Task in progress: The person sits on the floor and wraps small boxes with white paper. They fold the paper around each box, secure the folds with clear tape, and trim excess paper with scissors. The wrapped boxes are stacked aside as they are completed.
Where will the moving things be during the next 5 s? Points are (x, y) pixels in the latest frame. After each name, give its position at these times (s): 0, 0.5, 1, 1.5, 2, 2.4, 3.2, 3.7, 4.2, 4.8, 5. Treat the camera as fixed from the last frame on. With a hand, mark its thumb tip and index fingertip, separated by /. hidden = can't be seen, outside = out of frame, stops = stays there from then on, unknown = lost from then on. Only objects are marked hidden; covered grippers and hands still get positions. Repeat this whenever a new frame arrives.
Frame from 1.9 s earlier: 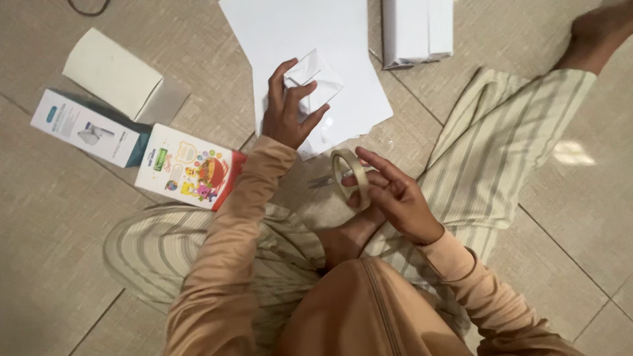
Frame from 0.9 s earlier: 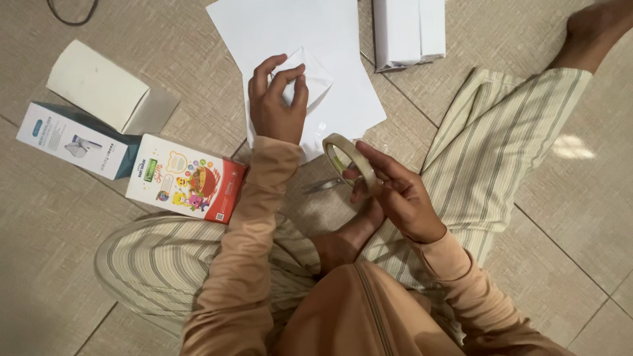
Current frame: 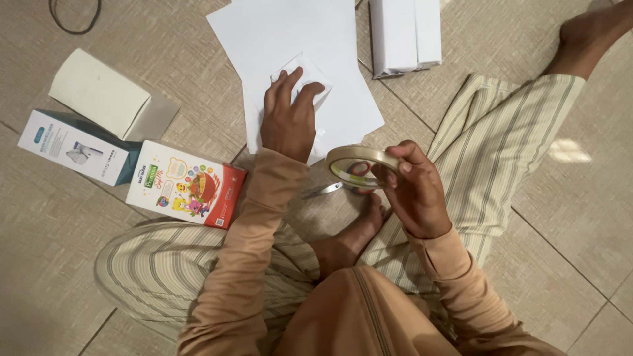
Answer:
roll of clear tape: (362, 167) (364, 156) (358, 155) (343, 122) (328, 129) (331, 127) (308, 116) (291, 108) stops
left hand: (309, 102)/(319, 86) (314, 103)/(310, 71) (310, 98)/(317, 75) (318, 127)/(332, 91) (326, 111)/(323, 95) (325, 112)/(315, 103) (307, 96)/(283, 67) (305, 94)/(304, 76) (304, 93)/(292, 64) (297, 88)/(292, 66) (298, 78)/(292, 66)
right hand: (404, 165)/(394, 157) (394, 163)/(388, 153) (388, 174)/(382, 157) (362, 138)/(352, 123) (348, 135)/(347, 130) (365, 141)/(368, 143) (346, 142)/(338, 126) (313, 89)/(308, 69) (302, 75)/(302, 57) (301, 87)/(321, 27) (340, 74)/(348, 46)

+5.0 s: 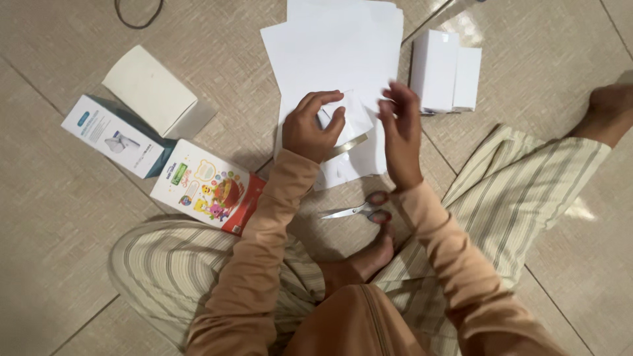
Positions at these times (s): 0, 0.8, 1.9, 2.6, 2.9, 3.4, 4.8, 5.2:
roll of clear tape: (346, 147) (391, 198) (370, 193) (369, 185) (371, 181) (368, 177) (337, 226) (347, 220)
red and grey handled scissors: (359, 210) (359, 210) (362, 211) (455, 172) (426, 154) (405, 147) (388, 162) (388, 162)
left hand: (343, 108)/(339, 96) (342, 101)/(342, 86) (352, 153)/(365, 155) (357, 162)/(367, 165) (358, 165)/(367, 166) (360, 164)/(369, 164) (337, 194)/(346, 186) (352, 177)/(356, 171)
right hand: (381, 108)/(392, 84) (384, 177)/(356, 159) (373, 217)/(369, 204) (485, 190)/(462, 174) (463, 167)/(437, 148) (426, 150)/(407, 144) (356, 157)/(373, 98) (356, 170)/(350, 157)

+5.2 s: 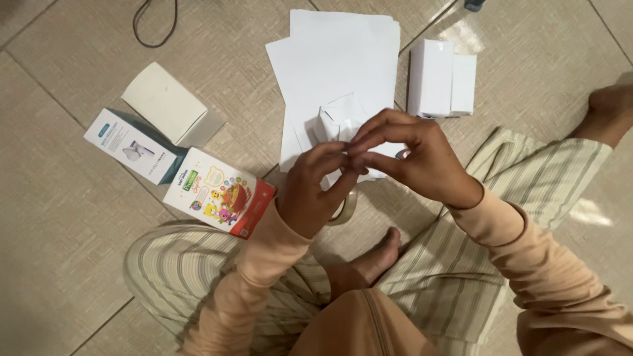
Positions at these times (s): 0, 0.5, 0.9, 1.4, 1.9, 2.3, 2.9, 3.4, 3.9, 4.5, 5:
large white paper-wrapped box: (343, 119) (343, 119) (343, 119) (343, 119) (343, 119) (343, 119) (355, 127) (351, 110) stops
roll of clear tape: (341, 203) (330, 146) (331, 141) (288, 141) hidden hidden hidden (314, 130) (314, 122) (312, 122) hidden
left hand: (355, 172)/(358, 167) (375, 168)/(319, 123) (339, 153)/(339, 149) (317, 147)/(331, 126) (332, 121)/(324, 125) (329, 124)/(324, 130) (330, 124)/(330, 128) (327, 123)/(323, 128) (322, 126)/(321, 126) (325, 118)/(324, 119) (320, 119)/(324, 123)
right hand: (358, 165)/(352, 153) (357, 120)/(355, 118) (377, 86)/(372, 87) (411, 93)/(407, 92) (399, 98)/(395, 96) (390, 105)/(385, 107) (371, 123)/(372, 117) (412, 172)/(408, 154) (416, 171)/(410, 156) (428, 159)/(420, 142) (423, 171)/(416, 150)

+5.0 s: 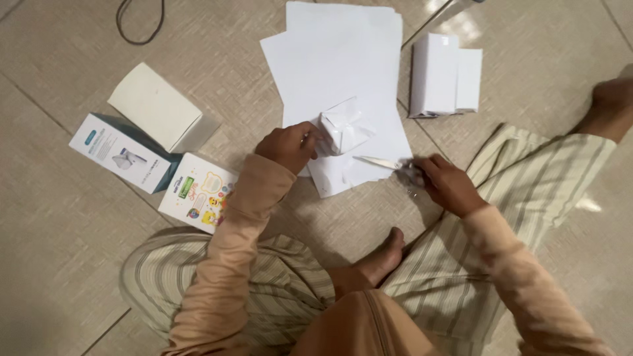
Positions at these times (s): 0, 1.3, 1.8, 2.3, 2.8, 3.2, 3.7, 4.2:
large white paper-wrapped box: (345, 126) (345, 126) (345, 126) (353, 125) (382, 114) (357, 137) (372, 183) (402, 190)
roll of clear tape: hidden hidden (278, 178) (290, 171) (311, 149) (315, 157) (321, 171) (321, 171)
red and grey handled scissors: (400, 167) (341, 175) (340, 195) (344, 202) stops
left hand: (314, 133)/(318, 137) (313, 134)/(310, 138) (312, 173)/(307, 167) (315, 173)/(321, 158) (340, 160)/(337, 137) (349, 122)/(322, 97) (369, 154)/(343, 109) (399, 243)/(371, 161)
right hand: (420, 181)/(413, 160) (351, 199)/(347, 180) (352, 198)/(356, 175) (386, 123)/(412, 82) (428, 144)/(400, 122) (377, 178)/(385, 154) (404, 196)/(416, 133) (438, 176)/(443, 122)

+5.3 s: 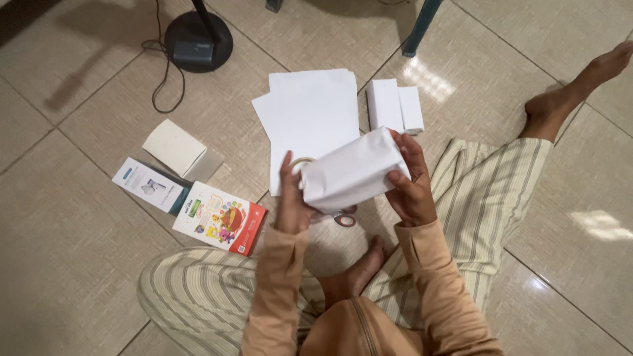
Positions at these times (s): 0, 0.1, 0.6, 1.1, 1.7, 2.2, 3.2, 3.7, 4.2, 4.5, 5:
large white paper-wrapped box: (354, 170) (352, 168) (348, 162) (336, 164) (339, 167) (348, 160) (325, 192) (340, 187) (341, 175) (342, 149) (359, 117)
left hand: (289, 167)/(297, 153) (327, 172)/(306, 150) (309, 149)/(311, 143) (287, 155)/(284, 133) (291, 152)/(288, 130) (254, 148)/(261, 138) (305, 150)/(306, 131) (320, 141)/(312, 122) (335, 189)/(321, 155) (339, 174)/(311, 149) (364, 131)/(341, 117)
right hand: (392, 176)/(399, 136) (383, 179)/(390, 134) (382, 144)/(381, 127) (375, 162)/(377, 138) (368, 172)/(373, 143) (371, 190)/(382, 167) (385, 173)/(380, 140) (352, 146)/(345, 127) (354, 137)/(350, 125) (348, 152)/(360, 137) (419, 110)/(430, 107)

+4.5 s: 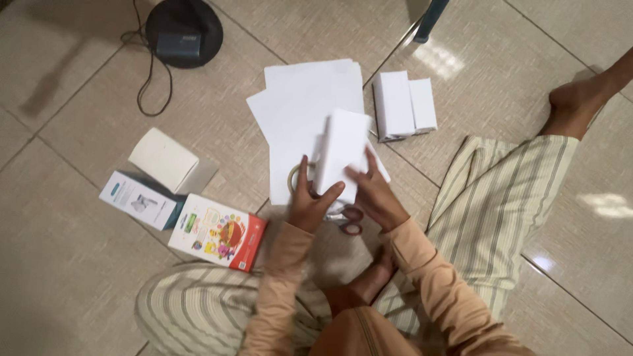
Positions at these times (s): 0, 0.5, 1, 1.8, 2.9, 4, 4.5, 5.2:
large white paper-wrapped box: (342, 156) (360, 115) (361, 108) (391, 89) (399, 122) stops
roll of clear tape: (305, 180) (305, 180) (305, 180) (305, 180) (305, 180) (363, 224) hidden hidden
red and white cartoon food box: (217, 232) (217, 232) (217, 232) (217, 232) (217, 232) (206, 239) (293, 163) (321, 153)
medium white paper-wrapped box: (394, 105) (394, 105) (398, 92) (433, 83) (434, 127) stops
small white paper-wrapped box: (423, 106) (417, 109) (422, 103) (460, 130) stops
left hand: (339, 188)/(308, 158) (366, 134)/(341, 117) (371, 111)/(345, 91) (409, 85)/(389, 49) (317, 134)/(293, 108) (236, 236)/(165, 223) (329, 174)/(282, 126) (264, 167)/(247, 158)
right hand: (349, 166)/(362, 145) (426, 108)/(437, 103) (428, 102)/(437, 85) (494, 59)/(490, 48) (463, 125)/(486, 102) (346, 238)/(362, 202) (358, 189)/(376, 167) (367, 171)/(372, 158)

